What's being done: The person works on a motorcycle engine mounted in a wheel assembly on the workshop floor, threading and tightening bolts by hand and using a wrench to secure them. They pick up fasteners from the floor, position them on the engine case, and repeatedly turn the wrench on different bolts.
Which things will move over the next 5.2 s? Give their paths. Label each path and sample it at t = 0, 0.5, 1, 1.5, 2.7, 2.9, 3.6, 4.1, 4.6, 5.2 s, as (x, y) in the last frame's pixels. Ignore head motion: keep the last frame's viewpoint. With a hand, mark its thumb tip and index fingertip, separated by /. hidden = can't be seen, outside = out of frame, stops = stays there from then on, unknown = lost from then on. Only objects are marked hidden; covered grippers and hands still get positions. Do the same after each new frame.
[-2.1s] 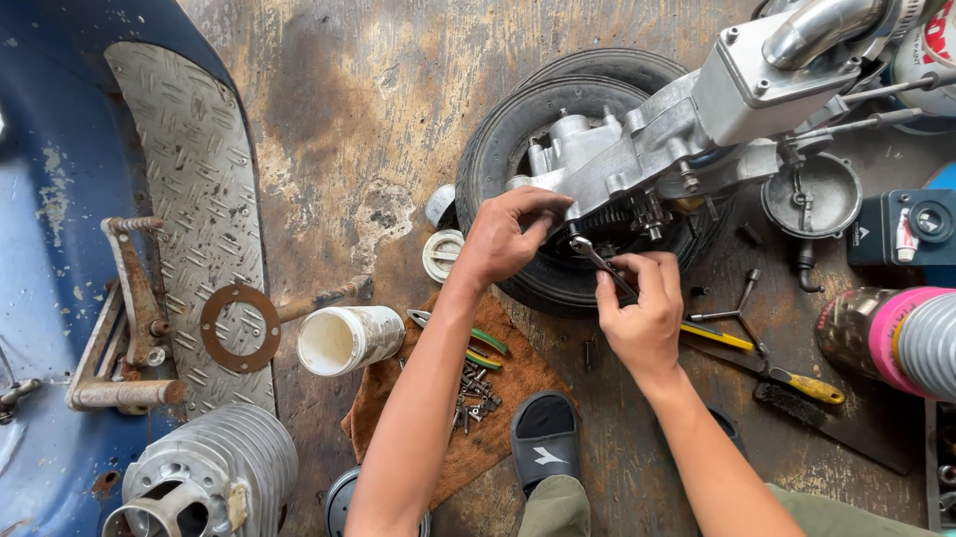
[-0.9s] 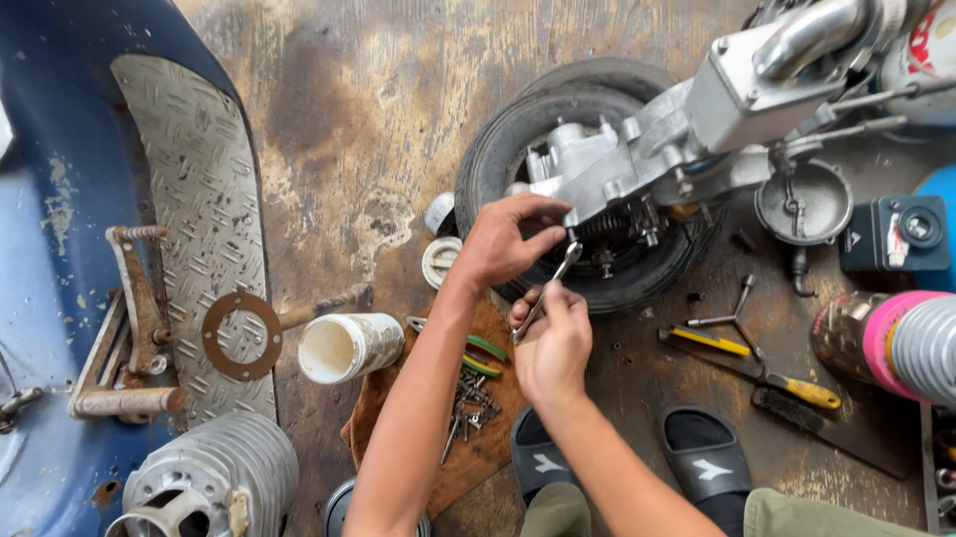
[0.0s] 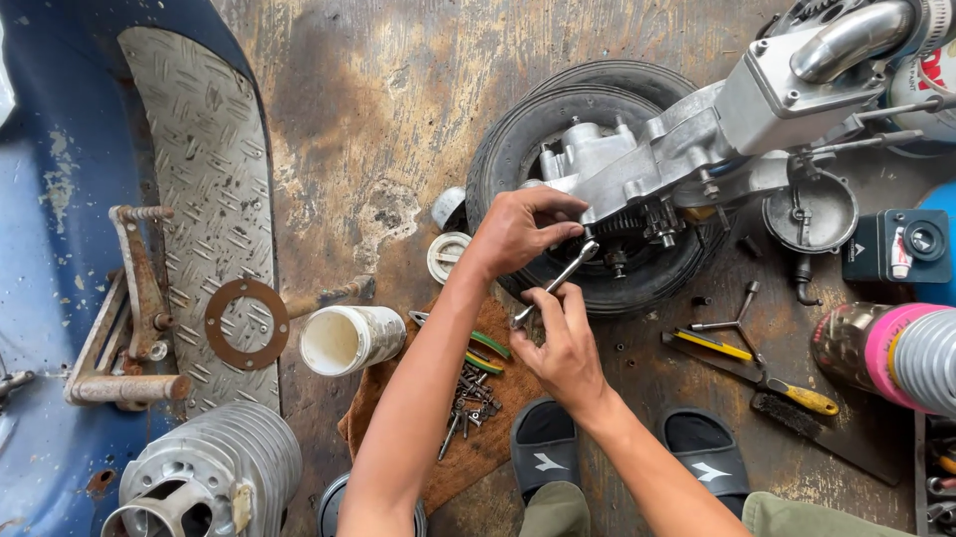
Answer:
silver open-end wrench: (556, 283) (558, 270) (652, 238) (643, 259) (614, 268) (617, 267) (616, 267) (614, 267) (582, 283) (562, 287)
right hand: (518, 324)/(525, 289) (505, 294)/(526, 269) (717, 218)/(674, 230) (709, 252)/(665, 259) (618, 274)/(614, 269) (620, 270)/(618, 269) (622, 270)/(618, 270) (618, 269)/(613, 267) (588, 293)/(586, 301) (530, 325)/(588, 272)

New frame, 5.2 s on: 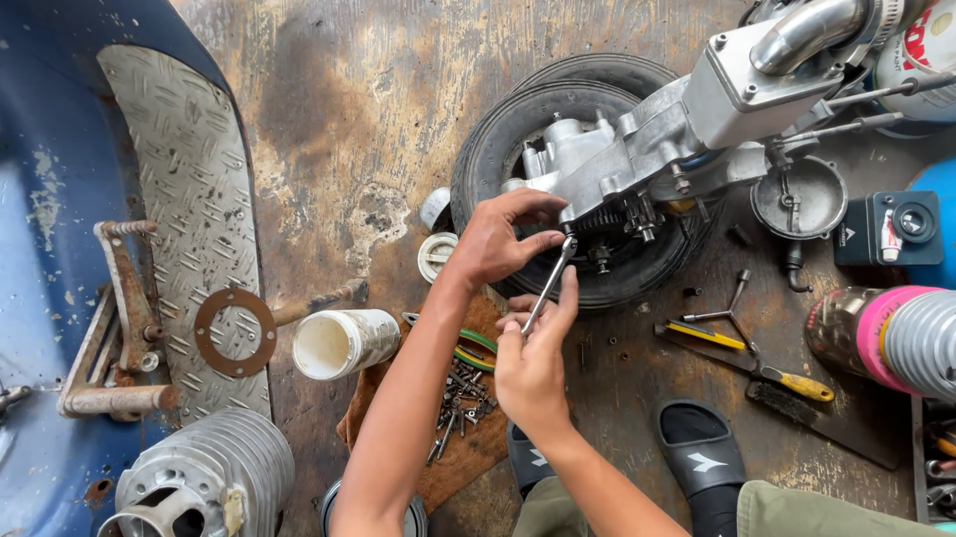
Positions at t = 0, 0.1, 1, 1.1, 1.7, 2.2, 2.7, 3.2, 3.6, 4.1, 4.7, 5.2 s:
silver open-end wrench: (547, 289) (543, 284) (628, 233) (629, 234) (547, 266) (630, 244) (612, 272) (568, 287) (550, 288) (573, 288) (617, 265) (626, 262)
left hand: (562, 238)/(562, 204) (566, 243)/(562, 205) (553, 227)/(564, 204) stops
right hand: (516, 329)/(572, 274) (509, 327)/(520, 276) (694, 209)/(650, 218) (708, 216)/(659, 227) (504, 268)/(524, 260) (701, 231)/(659, 237) (652, 278)/(641, 289) (580, 311)/(574, 301) (532, 319)/(545, 299) (548, 287)/(549, 255) (672, 264)/(633, 260) (681, 258)/(639, 256)

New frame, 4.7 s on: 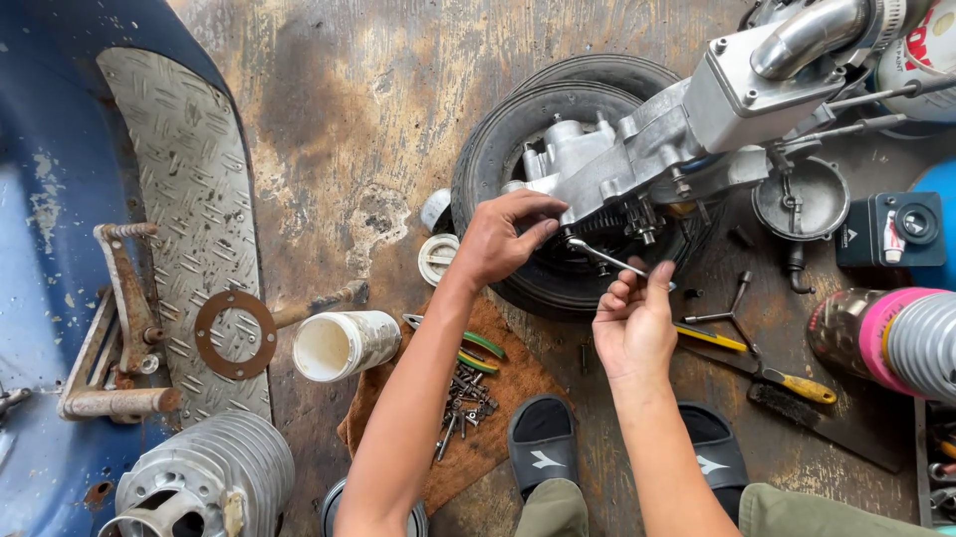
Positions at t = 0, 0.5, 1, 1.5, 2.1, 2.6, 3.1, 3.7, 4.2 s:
silver open-end wrench: (620, 264) (630, 262) (605, 276) (555, 290) (578, 265) (585, 253) (594, 254) (576, 306) (576, 306)
left hand: (557, 222)/(563, 204) (557, 221)/(564, 203) (556, 222)/(563, 205) (557, 221)/(564, 203) (550, 221)/(564, 207) (544, 219)/(563, 208) (541, 217)/(564, 206) stops
right hand: (676, 264)/(636, 260) (686, 258)/(642, 256) (625, 277)/(632, 289) (552, 300)/(547, 290) (561, 259)/(578, 243) (572, 248)/(567, 269) (566, 247)/(570, 256) (577, 274)/(560, 278) (573, 271)/(558, 263)

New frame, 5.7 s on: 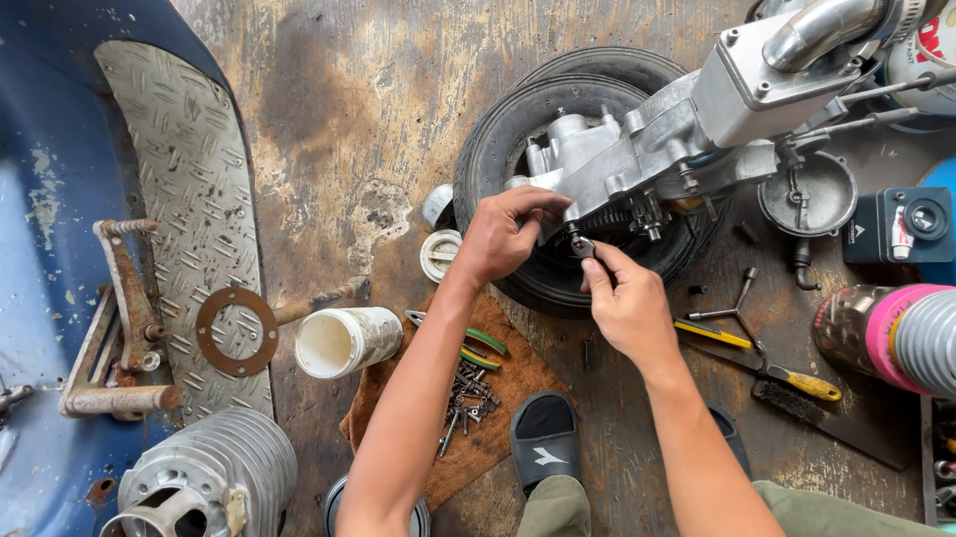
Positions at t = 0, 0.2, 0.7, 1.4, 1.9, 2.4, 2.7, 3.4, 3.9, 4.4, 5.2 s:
silver open-end wrench: (590, 265) (608, 262) (645, 243) (628, 258) (590, 283) (540, 279) (589, 269) (602, 277) (549, 284) (595, 275) (552, 284)
right hand: (590, 265)/(578, 248) (598, 274)/(603, 247) (654, 247)/(662, 239) (653, 255)/(648, 268) (598, 297)/(606, 291) (496, 325)/(500, 291) (558, 272)/(575, 249) (631, 282)/(612, 298) (544, 297)/(540, 285) (598, 292)/(600, 283) (541, 320)/(523, 298)

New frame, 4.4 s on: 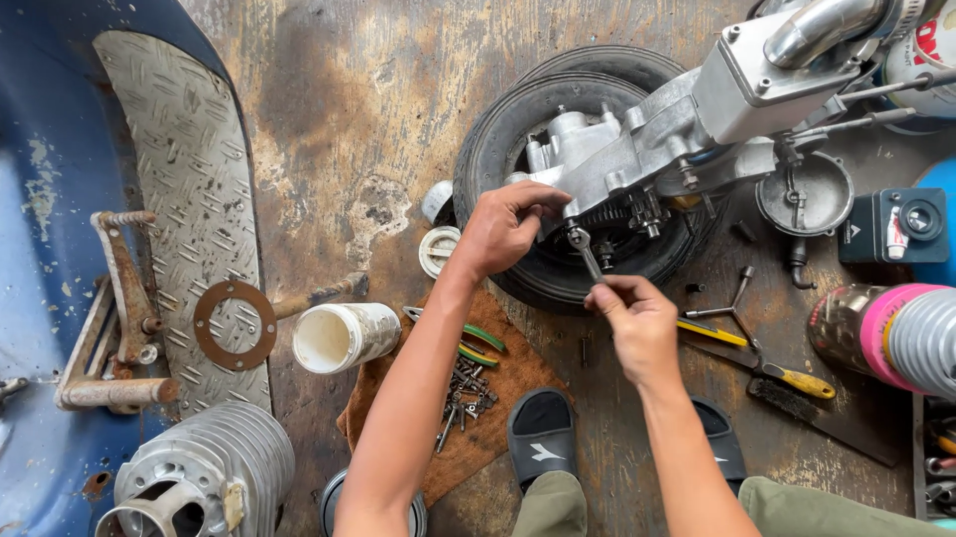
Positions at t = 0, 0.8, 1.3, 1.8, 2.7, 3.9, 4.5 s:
silver open-end wrench: (595, 272) (552, 280) (615, 266) (554, 274) (636, 251) (592, 283) (612, 257)
right hand: (597, 289)/(600, 279) (541, 316)/(522, 294) (631, 282)/(637, 277) (522, 305)/(522, 290) (661, 250)/(668, 244) (595, 312)/(604, 301) (610, 265)/(619, 248)

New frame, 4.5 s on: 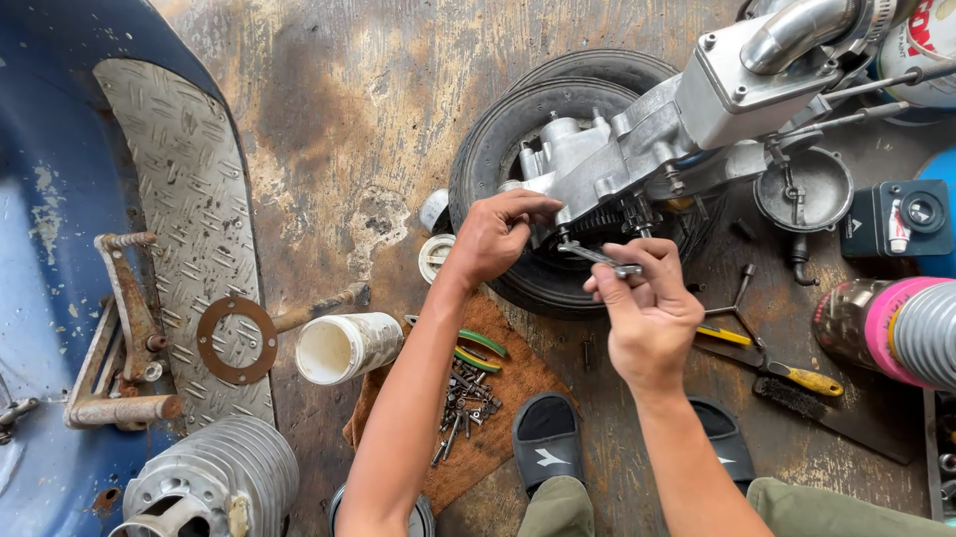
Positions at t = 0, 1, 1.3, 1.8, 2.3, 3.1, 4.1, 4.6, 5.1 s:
silver open-end wrench: (599, 258) (557, 285) (583, 287) (629, 246) (541, 279) (612, 270) (556, 284) (617, 266) (638, 254)
right hand: (598, 265)/(606, 248) (532, 330)/(533, 322) (575, 319)/(598, 286) (648, 243)/(665, 237) (491, 332)/(490, 298) (621, 293)/(595, 303) (533, 332)/(529, 296) (635, 284)/(646, 261) (647, 260)/(652, 251)

